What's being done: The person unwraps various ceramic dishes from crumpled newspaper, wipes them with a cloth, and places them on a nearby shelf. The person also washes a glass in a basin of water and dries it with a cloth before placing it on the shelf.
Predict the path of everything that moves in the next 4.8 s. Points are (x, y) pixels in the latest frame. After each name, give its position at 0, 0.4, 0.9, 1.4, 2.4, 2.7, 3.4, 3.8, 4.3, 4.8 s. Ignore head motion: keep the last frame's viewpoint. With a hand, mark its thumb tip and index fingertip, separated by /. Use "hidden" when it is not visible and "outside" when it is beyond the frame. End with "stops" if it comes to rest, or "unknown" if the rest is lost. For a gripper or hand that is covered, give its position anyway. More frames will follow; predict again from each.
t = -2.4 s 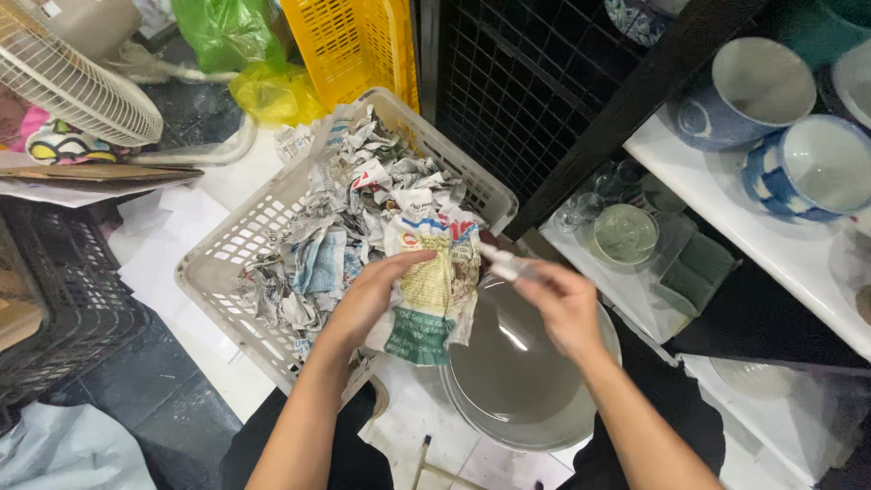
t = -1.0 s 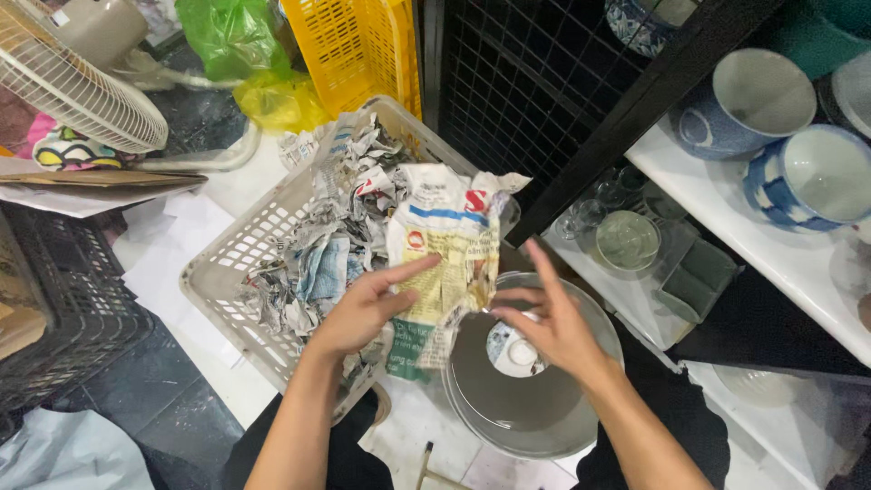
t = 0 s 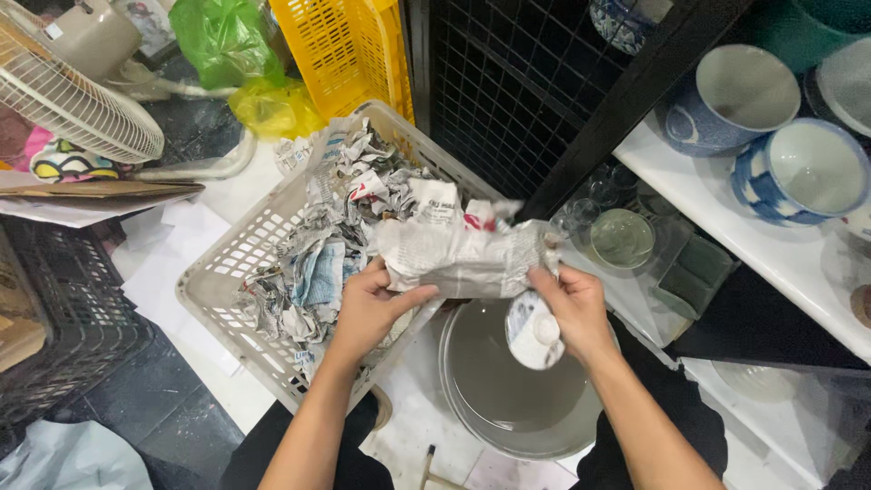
printed newspaper sheet: (465, 253) (469, 246) (459, 255) (450, 341) (469, 269) (459, 297) (458, 304) (448, 338) (463, 306) (471, 324)
small white patterned ceramic dish: (535, 332) (538, 338) (543, 322) (557, 358) (524, 342) (527, 336) (532, 346) (513, 360) (513, 358) (509, 354)
left hand: (429, 294)/(426, 274) (418, 292)/(417, 279) (406, 294)/(372, 215) (419, 314)/(428, 245) (453, 314)/(448, 271) (447, 299)/(453, 280) (437, 312)/(426, 262) (460, 361)/(460, 338) (465, 309)/(469, 285) (464, 327)/(467, 316)
right hand: (531, 278)/(523, 274) (521, 290)/(517, 291) (535, 267)/(525, 258) (517, 317)/(503, 283) (502, 302)/(495, 275) (506, 297)/(502, 286) (503, 303)/(493, 287) (480, 327)/(472, 298) (483, 319)/(476, 291) (506, 313)/(484, 312)

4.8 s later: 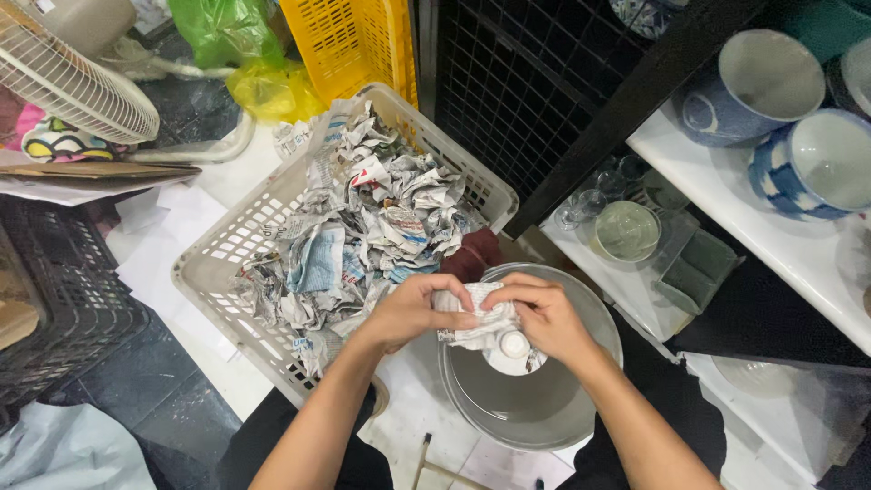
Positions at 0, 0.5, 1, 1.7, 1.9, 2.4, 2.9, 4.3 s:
printed newspaper sheet: (476, 316) (470, 313) (462, 312) (446, 239) (451, 239) hidden hidden hidden
small white patterned ceramic dish: (514, 347) (523, 357) (526, 347) (513, 345) (517, 342) (506, 333) (499, 326) outside
left hand: (470, 319)/(473, 308) (464, 304)/(470, 296) (465, 328)/(472, 296) (455, 235)/(439, 228) (458, 240)/(440, 238) (448, 254)/(440, 241) (464, 240)/(455, 248) outside
right hand: (512, 306)/(489, 304) (491, 312)/(480, 291) (492, 295)/(477, 299) (501, 281)/(476, 302) (509, 281)/(482, 301) (501, 290)/(492, 298) (504, 289)/(491, 289) outside

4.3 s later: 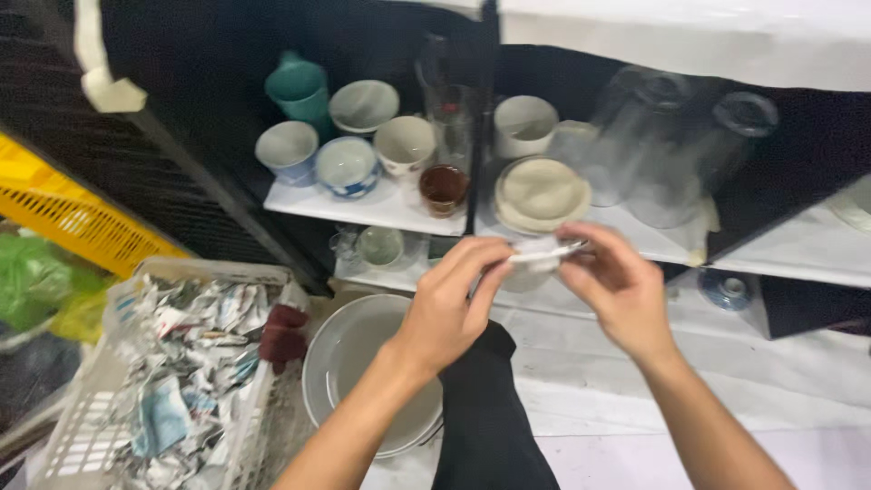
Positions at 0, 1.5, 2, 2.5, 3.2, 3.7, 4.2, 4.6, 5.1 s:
small white patterned ceramic dish: (542, 255) (563, 175) (563, 175) (563, 175) (563, 175) hidden hidden hidden hidden
small clear stemmed glass: (343, 245) (343, 245) (343, 245) (343, 245) (343, 245) (350, 233) (352, 298) (387, 347) (398, 355)
left hand: (503, 270)/(502, 255) (377, 312)/(374, 316) (307, 427)/(311, 415) (352, 407)/(354, 393) (340, 354)/(343, 346) (349, 367)/(348, 355) (349, 370)/(349, 355) (376, 385)/(366, 365) (405, 363)/(408, 359)
right hand: (566, 275)/(568, 233) (550, 276)/(551, 287) (458, 354)/(456, 341) (443, 342)/(446, 332) (353, 246)/(359, 222) (345, 240)/(353, 217) (346, 285)/(349, 268) (376, 334)/(384, 330) (386, 344)/(390, 346)

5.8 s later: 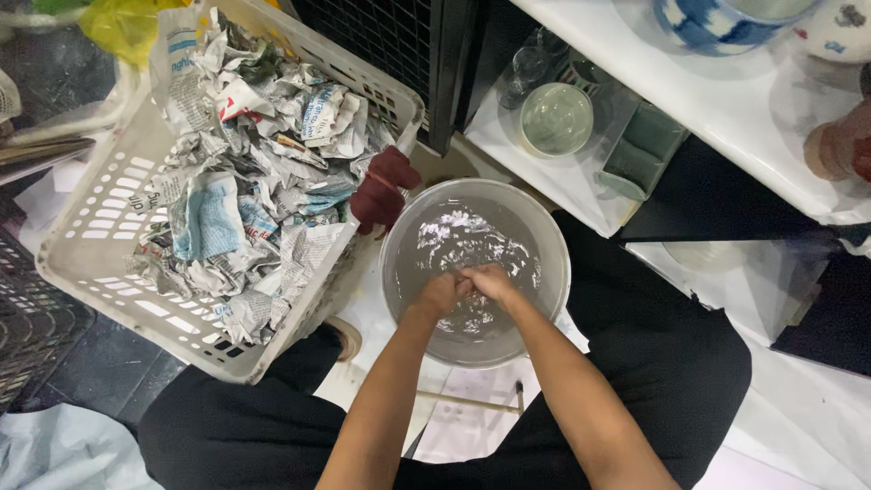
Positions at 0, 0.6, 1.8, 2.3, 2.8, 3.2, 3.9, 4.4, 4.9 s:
small clear stemmed glass: (463, 282) (466, 275) (459, 268) (468, 269) (469, 267) (468, 260) (468, 267) (469, 287) (462, 290)
left hand: (473, 283)/(459, 281) (473, 296)/(466, 290) (447, 248)/(439, 261) (460, 254)/(457, 253) (473, 276)/(466, 250) (466, 284)/(461, 250) (469, 290)/(464, 279) (466, 297)/(457, 284) (453, 295)/(445, 285)
right hand: (461, 269)/(460, 281) (466, 261)/(476, 270) (467, 261)/(462, 269) (472, 248)/(479, 257) (470, 252)/(484, 246) (466, 264)/(478, 239) (458, 278)/(457, 253) (479, 286)/(483, 262) (491, 325)/(485, 292)

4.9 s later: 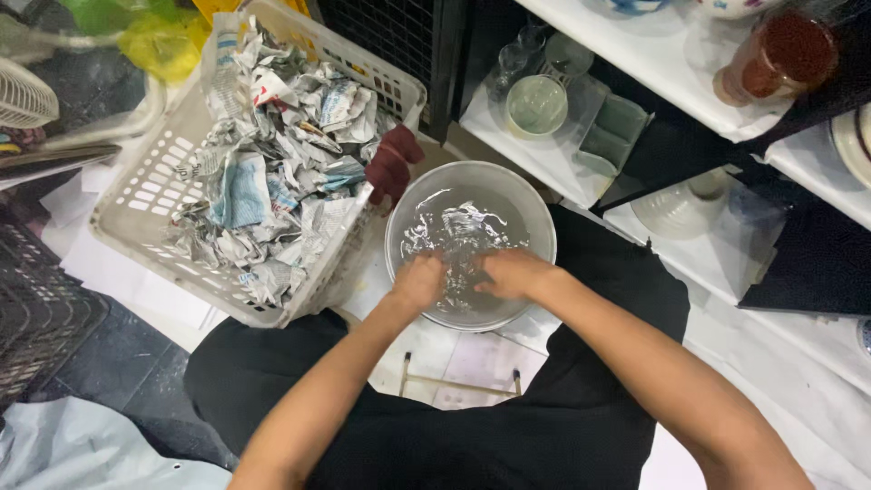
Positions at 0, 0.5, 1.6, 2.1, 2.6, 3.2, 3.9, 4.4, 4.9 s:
small clear stemmed glass: (455, 269) (417, 270) (429, 238) (425, 222) (441, 244) (423, 233) (412, 238) (435, 242) (460, 245)
maroon cloth: (392, 163) (392, 163) (392, 163) (392, 163) (392, 163) (405, 146) (395, 194) (399, 200) (458, 193)
left hand: (446, 270)/(439, 262) (414, 291)/(418, 284) (438, 248)/(437, 221) (436, 232)/(428, 207) (456, 250)/(455, 238) (438, 237)/(438, 230) (423, 226)/(429, 214) (428, 226)/(436, 227) (399, 185)/(406, 157)
right hand: (480, 291)/(475, 265) (467, 297)/(468, 289) (466, 235)/(434, 217) (437, 243)/(429, 223) (425, 175)/(439, 127) (424, 138)/(429, 120) (428, 178)/(413, 202) (409, 191)/(406, 188) (468, 154)/(462, 173)

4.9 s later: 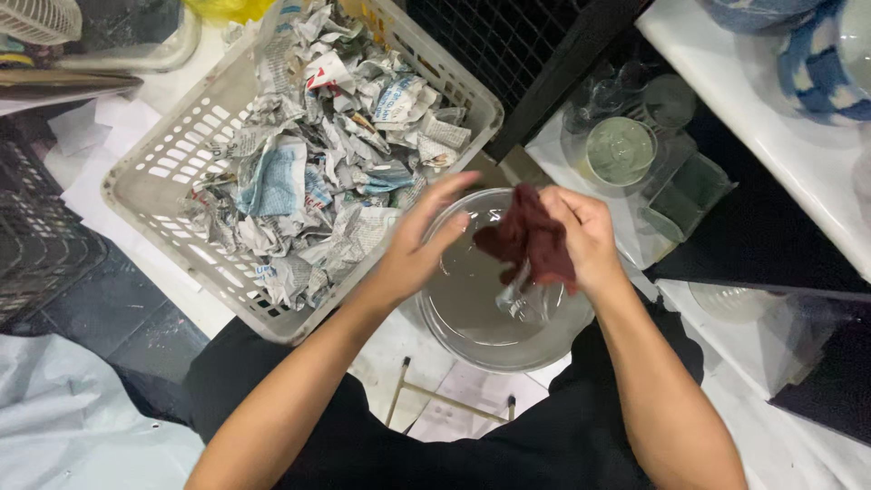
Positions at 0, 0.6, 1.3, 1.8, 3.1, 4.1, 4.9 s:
small clear stemmed glass: (514, 295) (505, 252) (474, 230) (459, 236) hidden (489, 249) (447, 197)
maroon cloth: (528, 241) (502, 229) (481, 227) (469, 238) (466, 240) (488, 309) (467, 245)
left hand: (464, 222)/(475, 186) (442, 219)/(479, 214) (462, 213)/(469, 210) (454, 207)/(456, 209) (462, 213)/(465, 200) (476, 279)/(484, 271) (447, 205)/(479, 198)
right hand: (547, 196)/(531, 212) (563, 185)/(544, 190) (499, 244)/(507, 196) (473, 265)/(486, 232) (478, 286)/(470, 238) (511, 315)/(472, 271) (507, 234)/(491, 225)

